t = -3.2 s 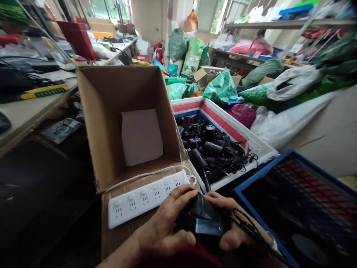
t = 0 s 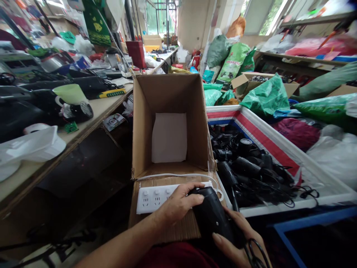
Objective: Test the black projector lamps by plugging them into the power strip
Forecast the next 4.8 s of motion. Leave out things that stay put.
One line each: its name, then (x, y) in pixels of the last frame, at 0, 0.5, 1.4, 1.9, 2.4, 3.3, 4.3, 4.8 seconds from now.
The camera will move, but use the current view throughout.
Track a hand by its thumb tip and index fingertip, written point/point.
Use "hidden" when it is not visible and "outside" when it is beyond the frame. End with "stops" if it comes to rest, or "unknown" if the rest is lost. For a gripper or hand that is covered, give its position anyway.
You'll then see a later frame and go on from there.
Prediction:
black projector lamp with cord: (212, 214) (210, 216) (208, 215) (210, 206) (211, 198) (213, 214) (209, 220) (209, 220)
left hand: (203, 199)/(207, 187) (202, 206)/(207, 192) (200, 204)/(208, 193) (196, 189)/(204, 186) (219, 216)/(188, 173) (218, 240)/(199, 186) (213, 253)/(200, 193) (212, 249)/(198, 191)
right hand: (216, 231)/(220, 207) (211, 232)/(215, 205) (208, 230)/(214, 206) (211, 222)/(222, 203) (220, 213)/(220, 199) (230, 204)/(224, 193) (224, 211)/(218, 201) (225, 211)/(219, 199)

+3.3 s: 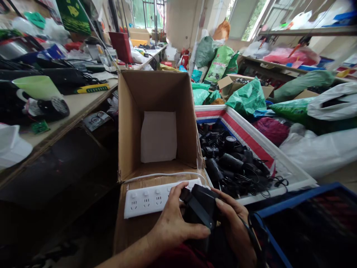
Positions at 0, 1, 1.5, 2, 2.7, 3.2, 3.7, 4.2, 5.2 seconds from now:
black projector lamp with cord: (202, 211) (198, 216) (198, 217) (198, 218) (198, 219) (197, 218) (197, 211) (197, 208) (194, 206)
left hand: (207, 235)/(188, 184) (202, 248)/(189, 191) (201, 244)/(188, 189) (202, 252)/(188, 193) (197, 250)/(186, 192) (200, 249)/(187, 190) (195, 217)/(181, 187) (200, 225)/(190, 190) (199, 232)/(179, 184)
right hand: (217, 199)/(212, 189) (212, 207)/(207, 197) (213, 207)/(207, 195) (209, 210)/(207, 202) (209, 211)/(205, 201) (207, 216)/(205, 200) (208, 206)/(209, 193) (205, 200)/(207, 190) (205, 205)/(199, 195)

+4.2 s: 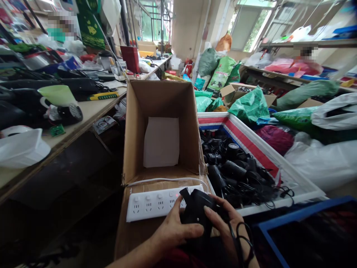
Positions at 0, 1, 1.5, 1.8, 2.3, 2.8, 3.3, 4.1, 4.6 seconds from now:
black projector lamp with cord: (199, 214) (195, 212) (197, 210) (196, 214) (197, 219) (197, 220) (197, 223) (194, 220) (193, 209)
left hand: (202, 230)/(192, 196) (200, 237)/(181, 190) (198, 238)/(180, 188) (198, 240)/(186, 190) (198, 251)/(180, 191) (199, 254)/(182, 191) (199, 256)/(180, 195) (196, 248)/(177, 192) (195, 232)/(180, 187)
right hand: (206, 205)/(209, 197) (207, 211)/(201, 201) (207, 215)/(209, 198) (210, 206)/(208, 205) (206, 207)/(208, 207) (207, 210)/(210, 211) (209, 215)/(213, 213) (204, 213)/(208, 213) (200, 208)/(205, 191)

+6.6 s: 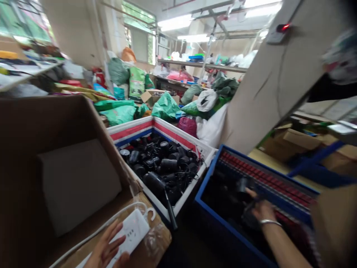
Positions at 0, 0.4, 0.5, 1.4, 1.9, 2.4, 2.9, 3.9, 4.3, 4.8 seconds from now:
black projector lamp with cord: (155, 183) (155, 183) (155, 183) (167, 217) (148, 226) (142, 220) (151, 195) (86, 245) (86, 258) (100, 255)

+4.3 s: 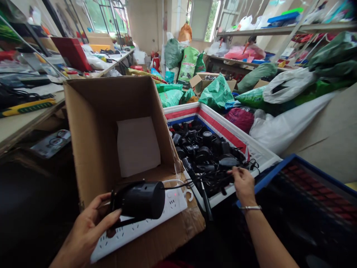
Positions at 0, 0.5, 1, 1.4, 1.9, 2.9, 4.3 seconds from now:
black projector lamp with cord: (142, 201) (150, 204) (148, 202) (147, 201) (146, 197) (163, 210) (136, 191)
left hand: (125, 205)/(119, 195) (133, 207)/(129, 198) (128, 207)/(123, 197) (127, 209)/(122, 199) (128, 212)/(126, 203) (146, 228)/(143, 213) (103, 217)/(103, 210)
right hand: (230, 167)/(229, 170) (211, 193)/(211, 188) (217, 183)/(218, 184) (220, 185)/(219, 179) (250, 176)/(250, 174) (195, 226)/(190, 190) (172, 202)/(177, 197)

